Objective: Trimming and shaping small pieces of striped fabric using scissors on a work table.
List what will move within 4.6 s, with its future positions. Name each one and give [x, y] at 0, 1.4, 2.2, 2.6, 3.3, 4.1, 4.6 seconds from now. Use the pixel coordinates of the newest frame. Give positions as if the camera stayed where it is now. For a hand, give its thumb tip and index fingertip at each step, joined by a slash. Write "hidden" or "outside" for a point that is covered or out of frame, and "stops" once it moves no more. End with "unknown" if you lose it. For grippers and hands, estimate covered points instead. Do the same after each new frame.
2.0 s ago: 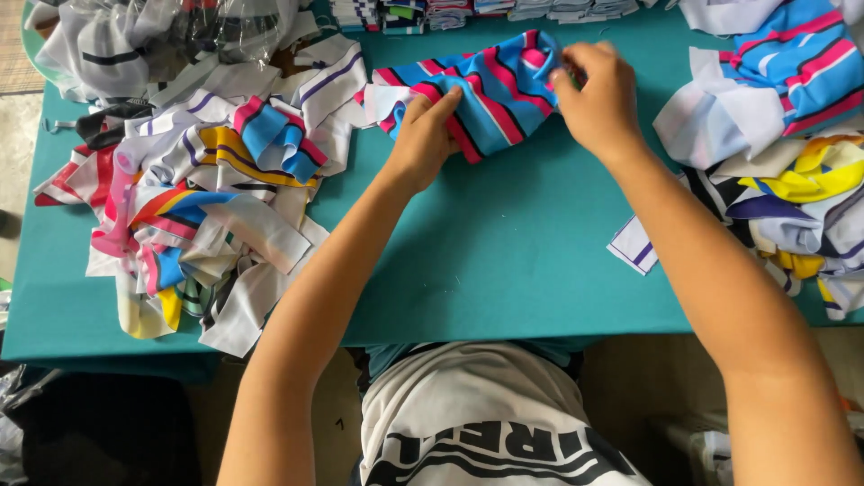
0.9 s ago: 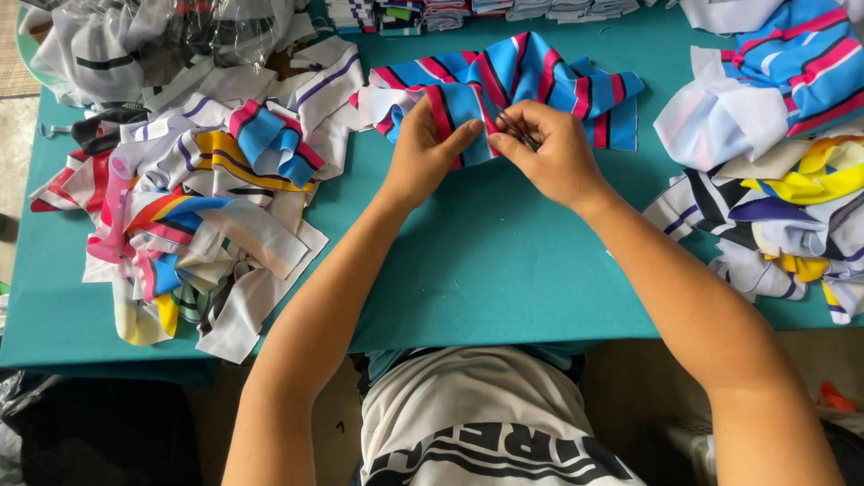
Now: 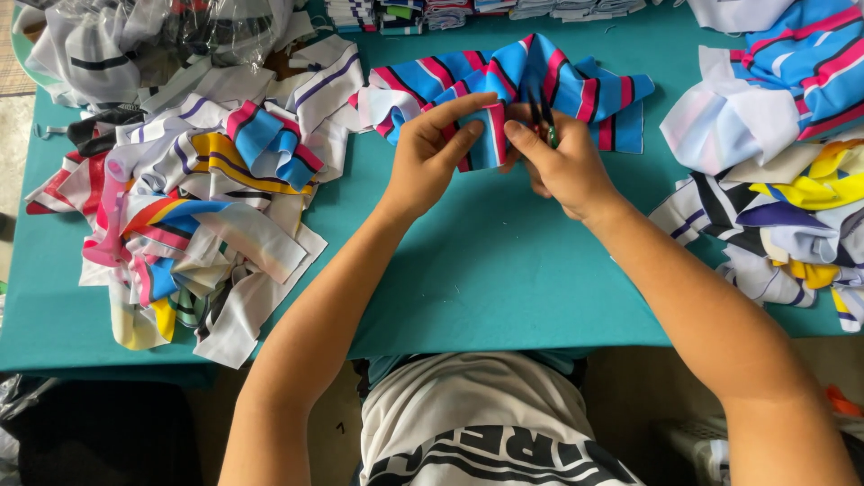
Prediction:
small thread snip scissors: [544, 119] [558, 119] [498, 142] stops
left hand: [479, 124]/[495, 99] [481, 119]/[499, 94] [475, 122]/[459, 75] [494, 137]/[484, 90] [492, 137]/[479, 86] stops
right hand: [507, 125]/[499, 122] [509, 129]/[511, 120] [512, 130]/[487, 171] [510, 131]/[506, 172] [509, 131]/[513, 172] stops

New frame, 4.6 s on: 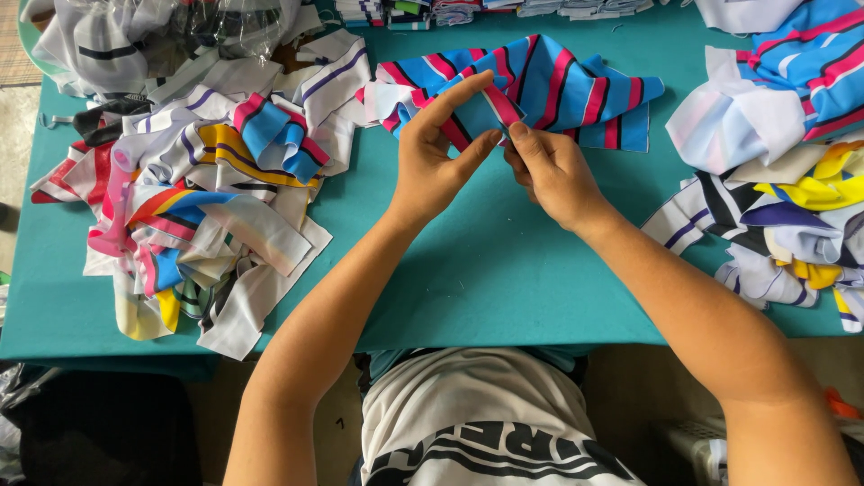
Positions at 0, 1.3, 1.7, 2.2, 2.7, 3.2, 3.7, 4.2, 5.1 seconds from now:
left hand: [500, 133]/[487, 80] [504, 138]/[488, 74] [501, 138]/[485, 71] [501, 137]/[483, 72] [507, 139]/[484, 69] [507, 142]/[484, 70] [506, 144]/[485, 73] [511, 146]/[490, 72] [517, 151]/[498, 77]

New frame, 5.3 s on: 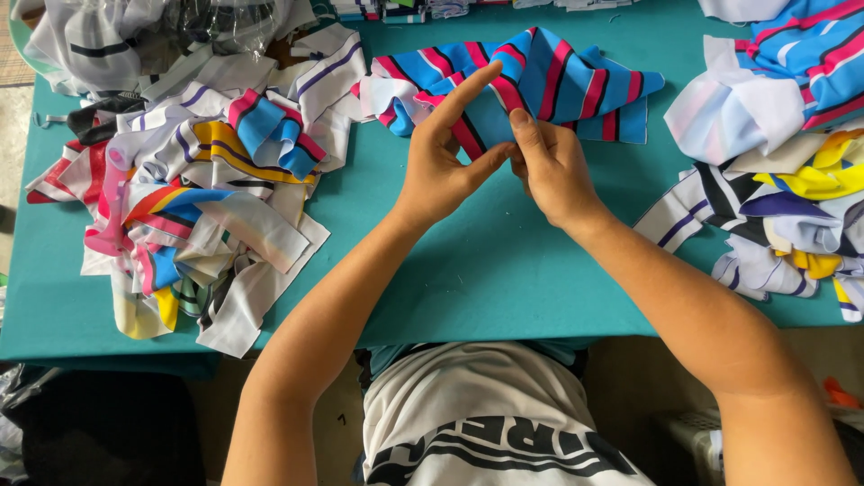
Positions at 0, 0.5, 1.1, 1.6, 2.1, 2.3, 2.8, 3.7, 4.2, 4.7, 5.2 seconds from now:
left hand: [517, 145]/[495, 68] [520, 149]/[493, 65] [522, 153]/[494, 65] [523, 157]/[498, 66] [529, 164]/[505, 69] [529, 163]/[503, 67] [531, 169]/[506, 70] [531, 172]/[511, 72] [529, 174]/[514, 71] [529, 176]/[511, 72] [512, 141]/[493, 60]
right hand: [517, 114]/[532, 161] [519, 114]/[532, 162] [521, 111]/[537, 162] [522, 109]/[537, 162] [524, 109]/[534, 160] [522, 108]/[533, 159] [526, 105]/[527, 153] [526, 104]/[536, 158] [528, 105]/[534, 152] [528, 103]/[533, 152] [614, 62]/[596, 110]

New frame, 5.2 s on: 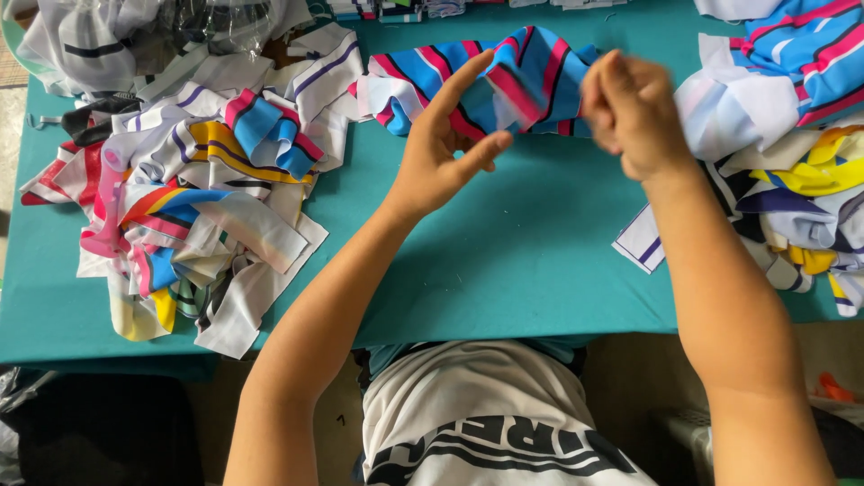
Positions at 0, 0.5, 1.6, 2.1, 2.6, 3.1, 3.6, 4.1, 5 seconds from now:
blue fabric piece with pink and black stripes: [506, 85] [504, 84] [510, 101] [521, 108] [521, 93] [515, 88] [526, 81] [519, 84] [523, 93]
small thread snip scissors: hidden hidden [612, 73] [620, 89] [585, 89] [544, 90] [559, 115] [535, 117] [592, 62]
left hand: [510, 139]/[490, 59] [402, 71]/[391, 24] [490, 151]/[502, 114] [474, 113]/[489, 92] [429, 61]/[438, 32] [469, 90]/[462, 58] [488, 104]/[473, 146] [462, 92]/[462, 69] [460, 93]/[479, 65]
right hand: [611, 60]/[594, 108] [625, 54]/[618, 45] [595, 79]/[593, 63] [592, 108]/[599, 91] [623, 24]/[617, 24] [499, 104]/[502, 108] [510, 108]/[514, 102] [499, 127]/[503, 121] [588, 82]/[586, 46]

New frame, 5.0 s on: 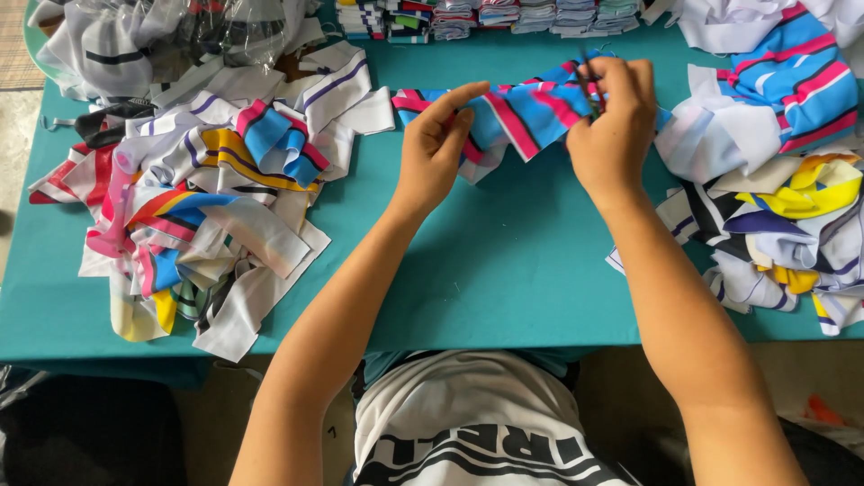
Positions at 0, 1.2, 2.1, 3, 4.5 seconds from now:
small thread snip scissors: [591, 89] [535, 103] [526, 134] [519, 165] [514, 154]
left hand: [467, 113]/[486, 88] [457, 113]/[448, 67] [466, 122]/[453, 70] [487, 140]/[470, 68] [503, 149]/[482, 75]
right hand: [588, 108]/[586, 74] [551, 108]/[518, 109] [537, 116]/[501, 143] [521, 127]/[500, 179] [523, 129]/[527, 174]

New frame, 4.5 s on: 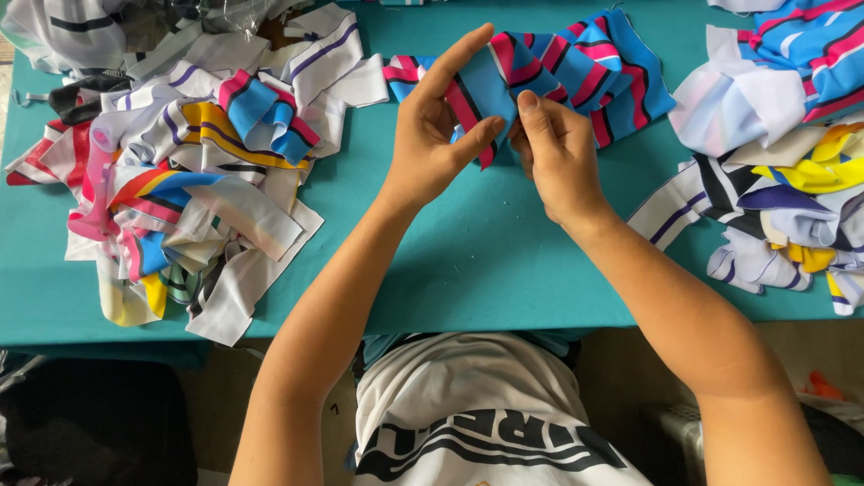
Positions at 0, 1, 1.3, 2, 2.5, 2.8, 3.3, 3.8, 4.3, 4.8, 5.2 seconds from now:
left hand: [505, 120]/[483, 35] [508, 124]/[487, 35] [517, 131]/[496, 40] [520, 136]/[498, 40] [522, 141]/[500, 43] [525, 142]/[501, 42] [527, 148]/[504, 39] [524, 154]/[509, 38] [522, 159]/[513, 43] stops
right hand: [527, 96]/[531, 147] [531, 97]/[536, 147] [535, 93]/[545, 146] [535, 94]/[546, 144] [537, 93]/[548, 143] [539, 91]/[549, 143] [539, 93]/[548, 142] [539, 94]/[550, 143] [541, 90]/[552, 143] stops

